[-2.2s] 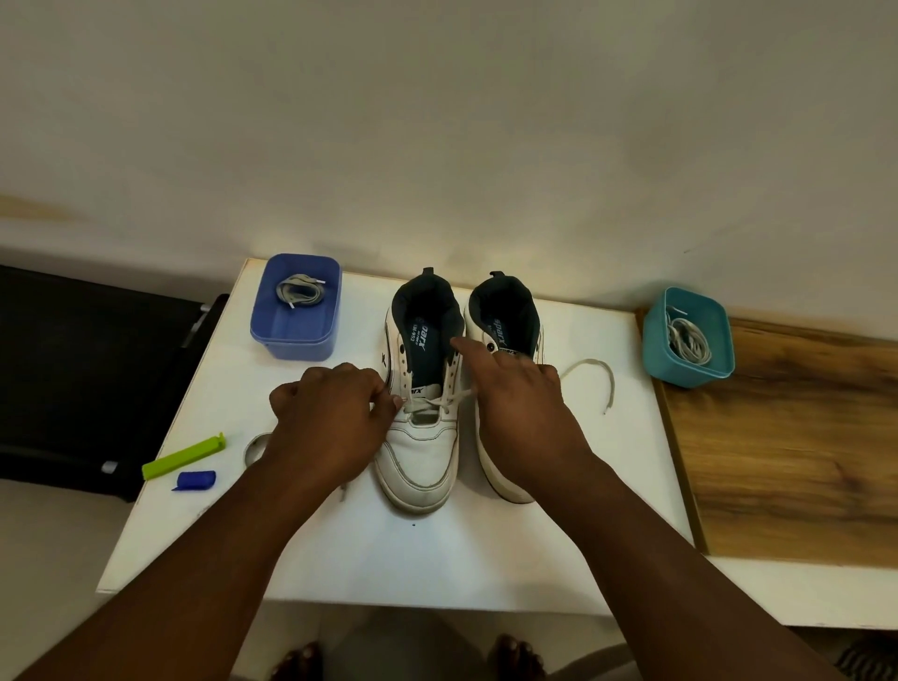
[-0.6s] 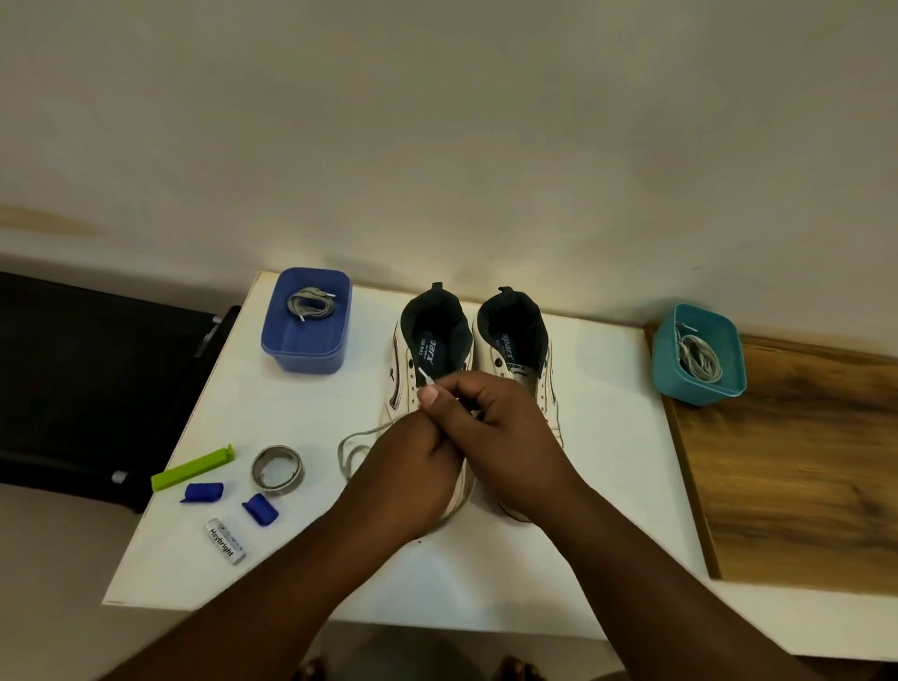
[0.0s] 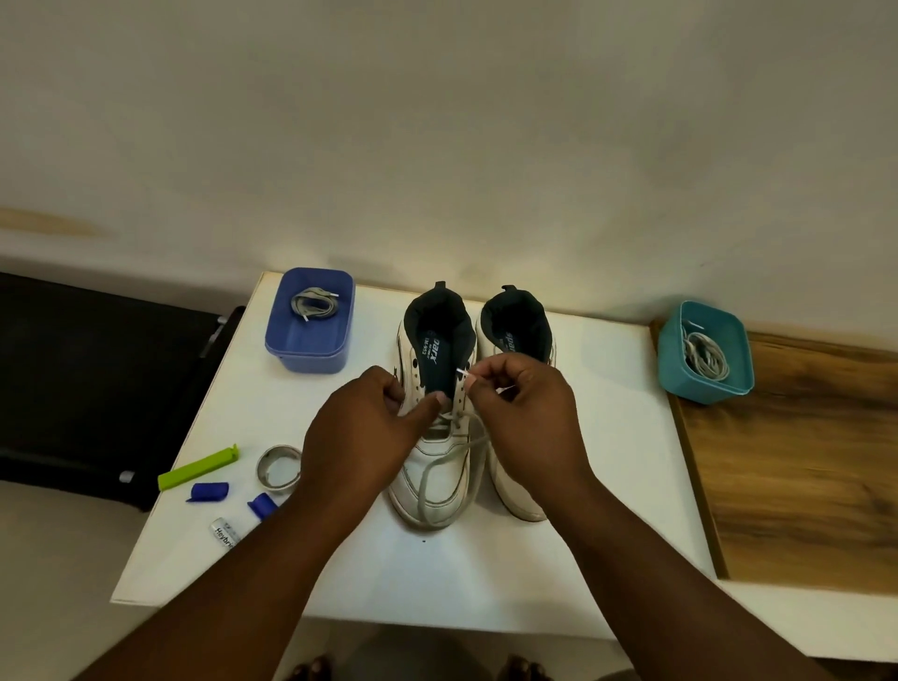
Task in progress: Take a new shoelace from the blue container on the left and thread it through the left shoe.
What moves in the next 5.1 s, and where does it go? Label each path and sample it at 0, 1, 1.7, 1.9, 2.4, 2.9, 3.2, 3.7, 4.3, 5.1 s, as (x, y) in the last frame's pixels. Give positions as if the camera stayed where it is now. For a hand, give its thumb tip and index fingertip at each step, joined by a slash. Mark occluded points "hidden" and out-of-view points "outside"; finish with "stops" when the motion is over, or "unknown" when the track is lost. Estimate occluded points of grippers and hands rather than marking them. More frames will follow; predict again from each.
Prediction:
off-white shoelace: (446, 438) (429, 435) (426, 438) (427, 435) (423, 408) (417, 405) (426, 413) (431, 412) (426, 413) (423, 412)
left hand: (435, 391)/(405, 402) (413, 401)/(418, 401) (411, 397)/(422, 400) (424, 408)/(425, 406) (348, 351)/(359, 356) (292, 348)/(295, 360) (392, 391)/(392, 367) (419, 403)/(406, 381) (406, 397)/(397, 383) (405, 431)/(391, 400)
right hand: (475, 379)/(468, 379) (444, 396)/(436, 402) (439, 400)/(433, 406) (436, 401)/(427, 404) (489, 370)/(482, 336) (434, 419)/(456, 375) (431, 425)/(453, 371) (451, 407)/(452, 386) (443, 419)/(456, 391) (436, 426)/(453, 386)

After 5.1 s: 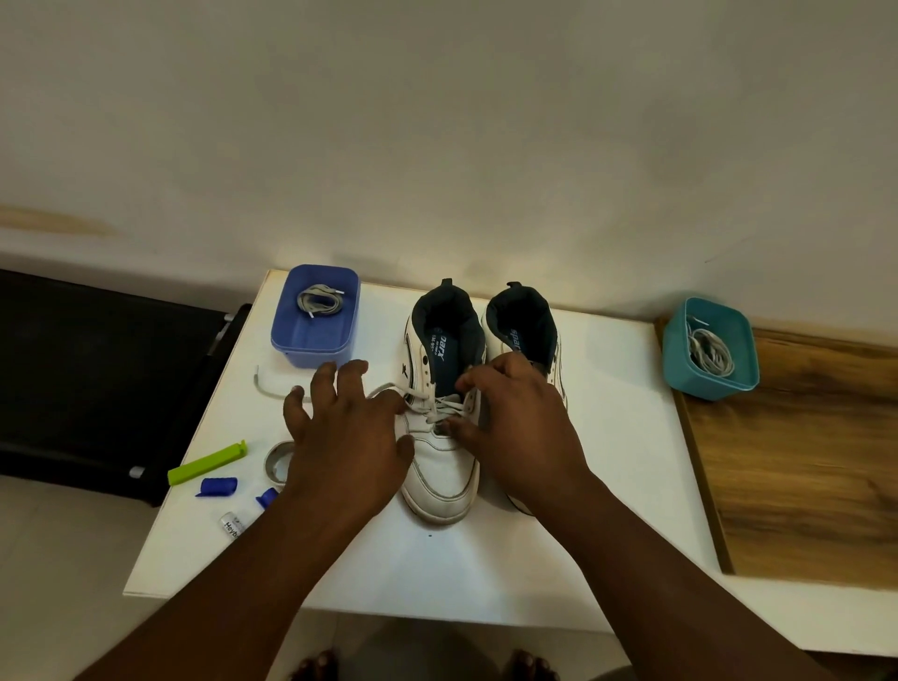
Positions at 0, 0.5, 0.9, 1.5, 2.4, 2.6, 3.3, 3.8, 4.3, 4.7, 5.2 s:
off-white shoelace: (428, 407) (429, 409) (447, 405) (417, 392) (424, 416) (426, 424) (428, 420) (438, 410) (449, 395) (461, 401) (461, 412)
left hand: (410, 426)/(396, 396) (409, 406)/(397, 397) (420, 365)/(426, 363) (327, 313)/(378, 299) (422, 347)/(451, 362) (432, 377)/(447, 395) (436, 368)/(437, 360) (429, 378)/(426, 369) (442, 385)/(437, 376) (452, 392)/(449, 382) (455, 392)/(450, 382)
right hand: (441, 421)/(458, 382) (444, 422)/(457, 382) (444, 420)/(458, 380) (434, 420)/(441, 424) (448, 399)/(449, 397) (437, 431)/(440, 433) (449, 390)/(429, 381) (460, 398)/(480, 405) (454, 395)/(474, 404) (472, 400)/(467, 412) (477, 397)/(474, 405)

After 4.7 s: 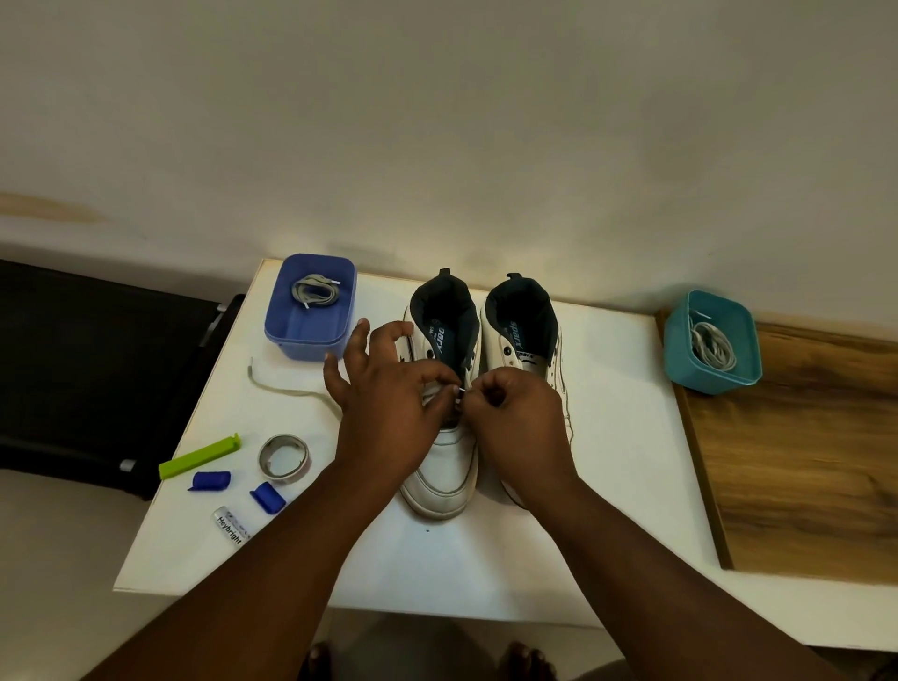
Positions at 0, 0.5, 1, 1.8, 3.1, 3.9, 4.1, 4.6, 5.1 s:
off-white shoelace: (460, 395) (460, 406) (457, 398) (452, 397) (440, 398) (441, 400) (449, 398) (443, 401) (462, 389)
left hand: (451, 386)/(448, 376) (454, 386)/(449, 376) (477, 417)/(450, 369) (470, 412)/(418, 307) (369, 380)/(392, 389) (443, 389)/(452, 371) (443, 388)/(459, 380) (437, 372)/(437, 363) (447, 374)/(450, 367)
right hand: (472, 394)/(467, 406) (477, 391)/(474, 399) (569, 338)/(576, 317) (503, 376)/(498, 341) (522, 354)/(502, 328) (455, 385)/(453, 367) (462, 387)/(460, 364) (457, 392)/(478, 399) (471, 386)/(470, 390)

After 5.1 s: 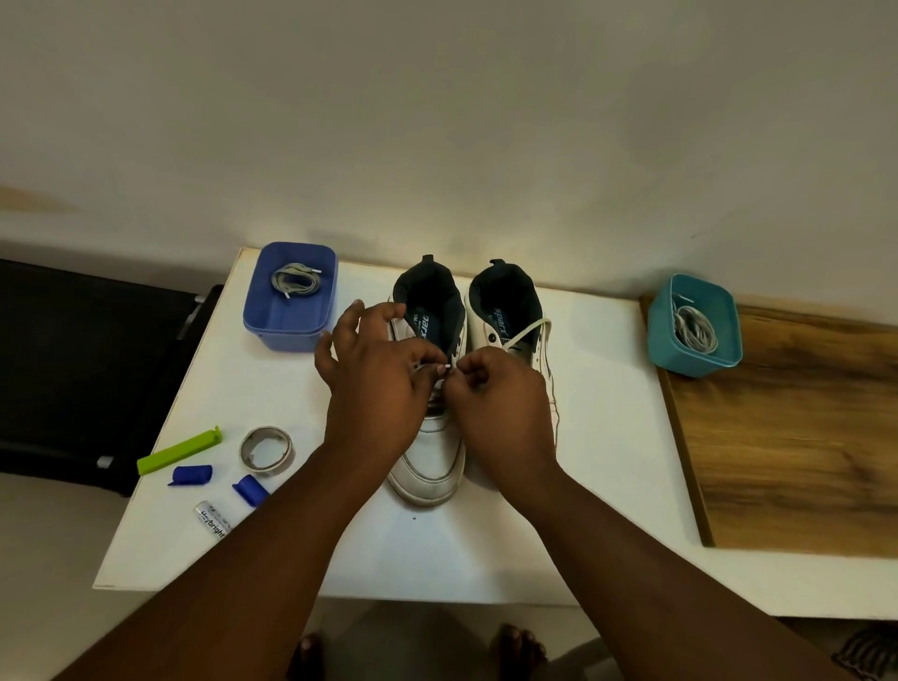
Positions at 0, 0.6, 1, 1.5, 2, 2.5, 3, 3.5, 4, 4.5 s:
off-white shoelace: (446, 376) (451, 387) (450, 384) (457, 379) (445, 379) (450, 372) (444, 376) (447, 375) (442, 376) (426, 362)
left hand: (431, 362)/(434, 354) (441, 361)/(442, 355) (446, 360)/(445, 353) (451, 359)/(441, 357) (464, 403)/(432, 330) (463, 406)/(435, 338) (464, 393)/(428, 319) (463, 391)/(426, 317) (460, 389)/(426, 308) (406, 296)/(449, 321)
right hand: (455, 373)/(454, 376) (471, 361)/(460, 366) (471, 362)/(473, 375) (498, 342)/(492, 351) (488, 365)/(474, 356) (604, 284)/(613, 263) (476, 380)/(465, 358) (497, 370)/(482, 357) (471, 380)/(461, 376) (445, 366)/(432, 362)

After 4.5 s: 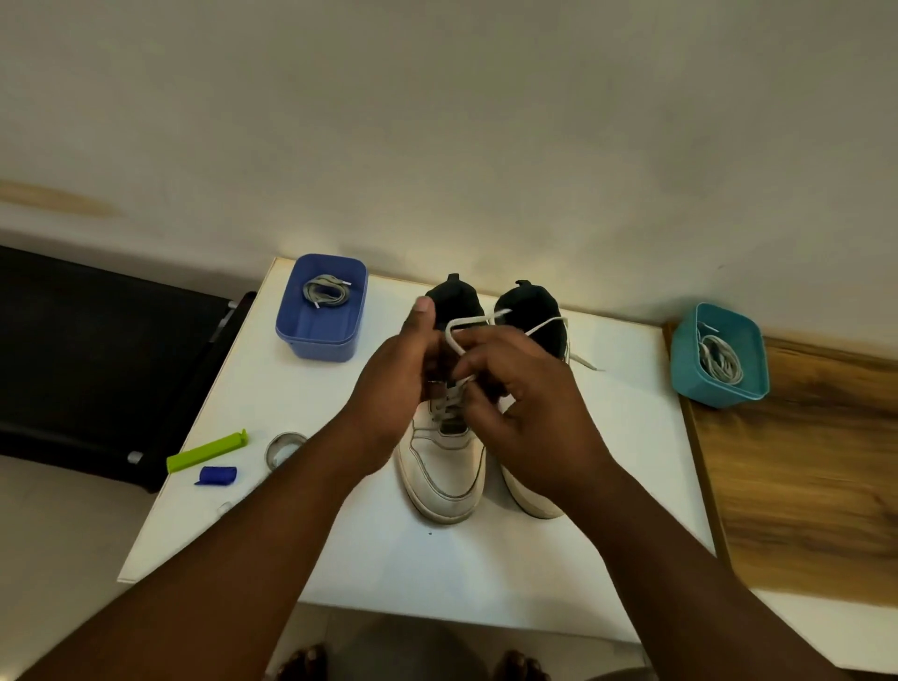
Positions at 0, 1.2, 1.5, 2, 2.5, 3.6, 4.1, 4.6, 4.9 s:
off-white shoelace: (453, 379) (456, 397) (455, 396) (448, 395) (448, 399) (461, 406) (460, 401) (463, 401) (467, 383)
left hand: (438, 313)/(477, 339) (406, 338)/(405, 364) (448, 363)/(423, 387) (433, 371)/(437, 392) (437, 371)/(440, 395) (444, 383)/(428, 388) (430, 386)/(416, 373) (421, 381)/(415, 378) (423, 317)/(467, 340)
right hand: (472, 383)/(460, 379) (486, 377)/(468, 358) (467, 385)/(454, 375) (455, 384)/(459, 376) (460, 384)/(446, 377) (498, 395)/(467, 369) (500, 389)/(478, 351) (559, 349)/(551, 344) (475, 377)/(446, 371)

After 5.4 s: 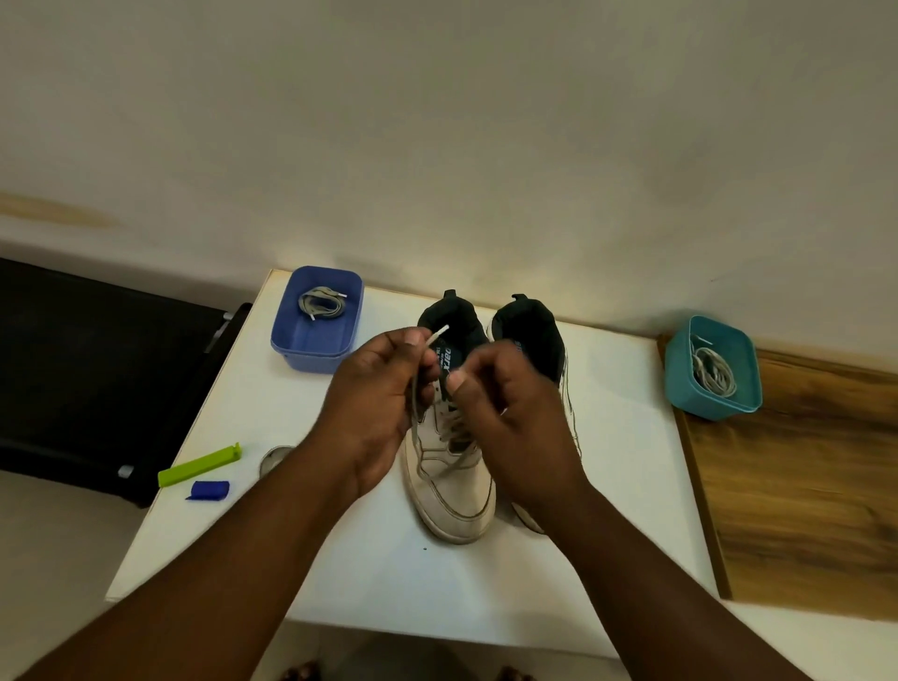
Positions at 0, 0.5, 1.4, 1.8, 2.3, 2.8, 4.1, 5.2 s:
off-white shoelace: (435, 410) (455, 420) (445, 408) (444, 408) (443, 402) (445, 407) (432, 378) (451, 404)
left hand: (421, 340)/(436, 340) (379, 348)/(386, 359) (435, 390)/(432, 381) (428, 384)/(435, 384) (321, 344)/(338, 337) (364, 363)/(362, 362) (407, 360)/(431, 369) (448, 367)/(449, 360)
right hand: (461, 376)/(450, 379) (532, 344)/(509, 328) (456, 389)/(448, 394) (456, 396)/(444, 390) (482, 404)/(472, 392) (490, 399)/(475, 378) (425, 386)/(429, 369) (474, 389)/(486, 398)

